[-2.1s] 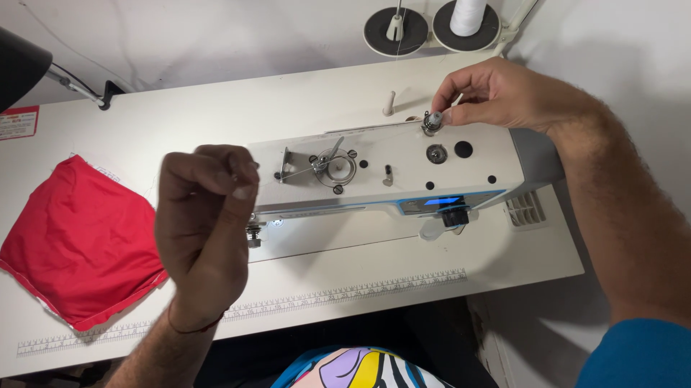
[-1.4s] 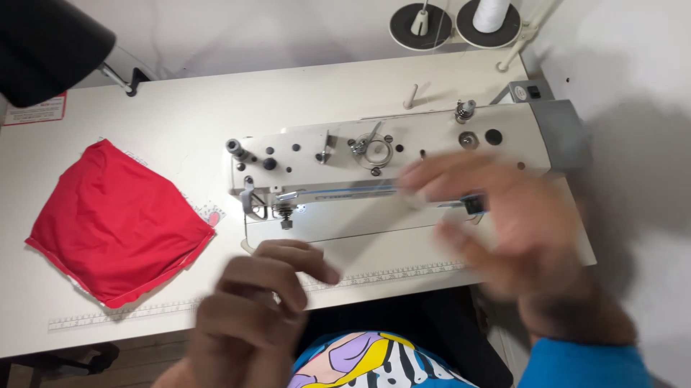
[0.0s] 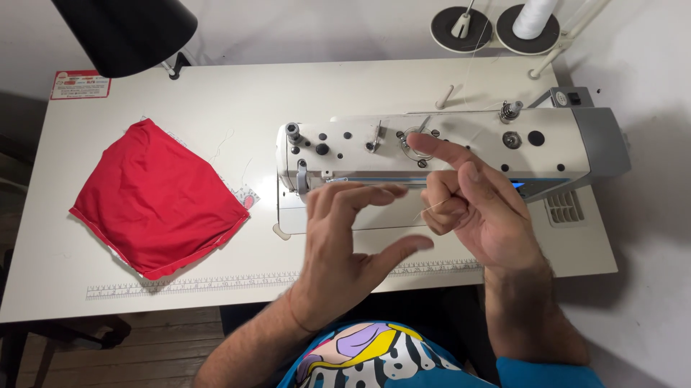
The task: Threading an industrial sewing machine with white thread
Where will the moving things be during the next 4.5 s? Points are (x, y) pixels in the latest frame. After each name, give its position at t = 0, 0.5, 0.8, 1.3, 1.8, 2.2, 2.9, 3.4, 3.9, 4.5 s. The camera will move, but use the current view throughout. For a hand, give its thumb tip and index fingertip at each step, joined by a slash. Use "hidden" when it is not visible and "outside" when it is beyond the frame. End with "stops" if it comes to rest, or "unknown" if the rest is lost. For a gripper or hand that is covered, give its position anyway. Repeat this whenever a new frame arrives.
white thread: (434, 206) (408, 127) (393, 121) (376, 115) (381, 118) (379, 118) (381, 122) (395, 99) (423, 144) (378, 108)
left hand: (427, 242)/(388, 204) (377, 142)/(389, 159) (361, 134)/(338, 131) (338, 219)/(317, 227) (352, 246)/(335, 263) (362, 247)/(344, 264) (384, 148)/(387, 124) (387, 121)/(410, 108) (402, 165)/(392, 164) (343, 119)/(344, 151)
right hand: (465, 170)/(416, 137) (418, 136)/(410, 125) (380, 53)/(372, 60) (382, 105)/(375, 111) (381, 104)/(382, 116) (376, 109)/(378, 119) (384, 117)/(377, 123) (390, 115)/(383, 128) (378, 89)/(354, 93) (381, 110)/(343, 91)

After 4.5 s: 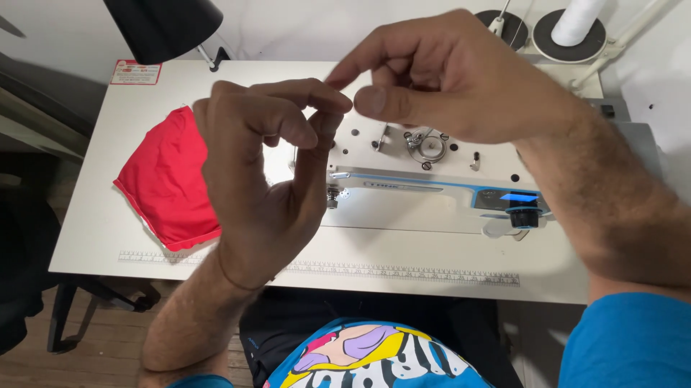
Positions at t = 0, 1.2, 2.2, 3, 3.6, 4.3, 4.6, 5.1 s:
white thread: (354, 106) (373, 140) (371, 141) (366, 144) (365, 141) (365, 145) (357, 140) (374, 174)
left hand: (320, 115)/(302, 142) (329, 181)/(334, 191) (331, 174)/(335, 185) (322, 178)/(327, 188) (322, 182)/(326, 190) (347, 171)/(342, 180) (355, 144)/(370, 148) (358, 146)/(369, 158)
right hand: (360, 108)/(329, 89) (372, 136)/(378, 146) (369, 132)/(383, 145) (368, 126)/(370, 142) (368, 132)/(366, 141) (374, 131)/(372, 147) (372, 133)/(384, 141) (381, 121)/(391, 137)

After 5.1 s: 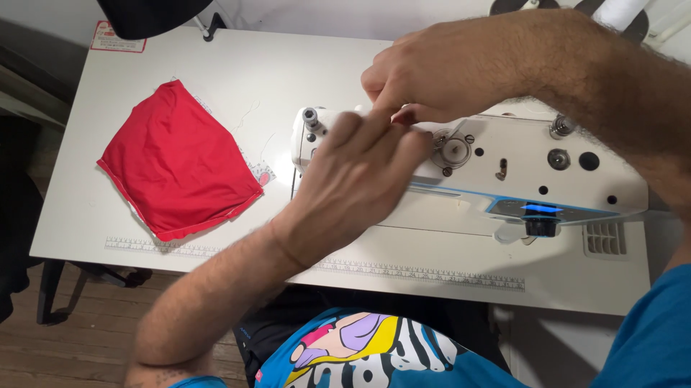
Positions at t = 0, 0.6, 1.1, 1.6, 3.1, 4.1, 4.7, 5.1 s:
white thread: (411, 173) (439, 231) (472, 205) (436, 160) (407, 144) (414, 131) stops
left hand: (398, 141)/(410, 155) (434, 327)/(428, 351) (381, 150)/(380, 143) (389, 105)/(396, 83) (398, 149)/(401, 121) (396, 128)/(394, 122) stops
right hand: (416, 109)/(427, 128) (475, 117)/(431, 100) (484, 197)/(483, 185) (495, 223)/(496, 212) (411, 140)/(412, 145) (495, 160)/(502, 144) (484, 158)/(489, 143) (484, 160)/(489, 143)

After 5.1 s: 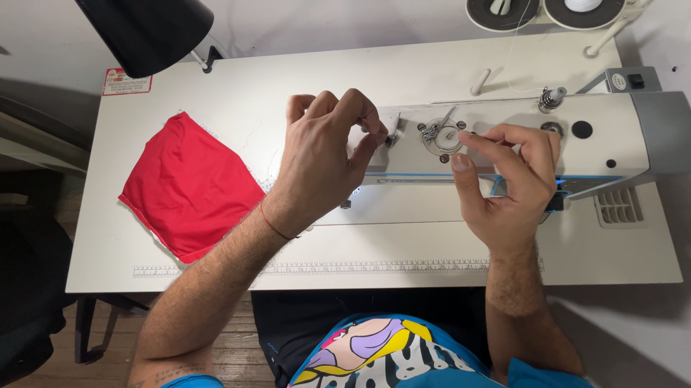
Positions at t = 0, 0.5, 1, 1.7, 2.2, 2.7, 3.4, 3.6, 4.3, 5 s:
white thread: (393, 134) (395, 138) (399, 141) (439, 190) (401, 207) (337, 232) (357, 172) (355, 173) (353, 186) (343, 218)
left hand: (373, 131)/(371, 128) (375, 134)/(372, 131) (380, 137)/(372, 127) (373, 186)/(361, 186) (436, 252)/(457, 242) (355, 279)/(363, 270) (355, 263)/(351, 253) (353, 261)/(350, 253) (347, 200)/(338, 204) (339, 264)/(329, 262)
right hand: (459, 151)/(463, 135) (402, 142)/(409, 130) (408, 142)/(408, 143) (526, 278)/(529, 281) outside outside (388, 167)/(356, 169) (384, 164)/(356, 171) (381, 180)/(355, 175) (364, 200)/(340, 186)

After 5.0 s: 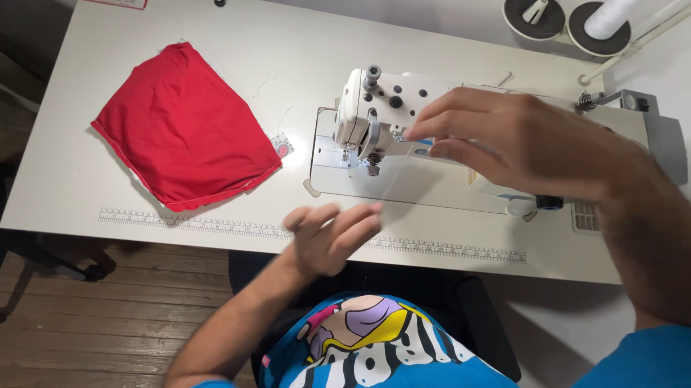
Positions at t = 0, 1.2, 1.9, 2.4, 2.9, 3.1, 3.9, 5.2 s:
white thread: (394, 175) (324, 275) (305, 297) (390, 217) (423, 186) (421, 171) (408, 155) (411, 133)
left hand: (380, 221)/(372, 217) (306, 291)/(296, 307) (283, 319)/(276, 342) (388, 228)/(363, 241) (415, 179)/(389, 196) (412, 180)/(393, 200) (399, 178)/(385, 188) (413, 136)/(402, 147)
right hand: (440, 152)/(417, 135) (426, 137)/(432, 130) (335, 315)/(320, 274) (398, 231)/(396, 221) (431, 178)/(434, 176) (437, 164)/(436, 165) (420, 130)/(423, 126) (414, 133)/(423, 135)

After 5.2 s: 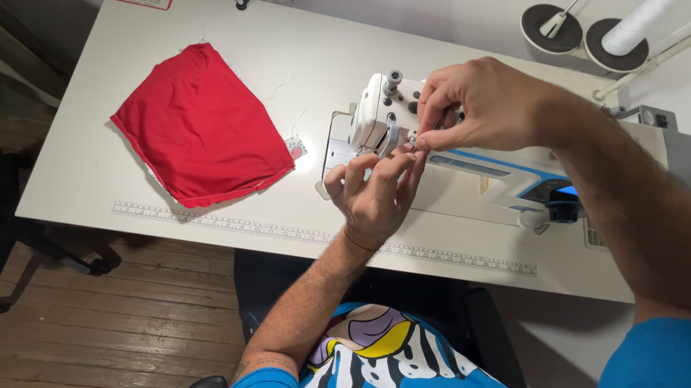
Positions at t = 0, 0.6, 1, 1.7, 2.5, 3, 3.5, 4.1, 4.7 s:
white thread: (418, 147) (387, 168) (378, 166) (430, 158) (369, 211) (361, 228) (355, 259) (384, 208) (380, 189)
left hand: (420, 149)/(409, 160) (363, 190)/(349, 207) (343, 191)/(327, 205) (350, 191)/(339, 204) (337, 271)/(338, 274) (331, 301)/(330, 310) (349, 247)/(347, 238) (390, 190)/(397, 195) (383, 176)/(384, 184)
right hand: (421, 147)/(429, 149) (413, 133)/(436, 146) (454, 162)/(463, 152) (454, 178)/(446, 169) (378, 259)/(366, 253) (337, 294)/(330, 282) (357, 267)/(354, 263) (363, 247)/(363, 248) (390, 226)/(384, 216)

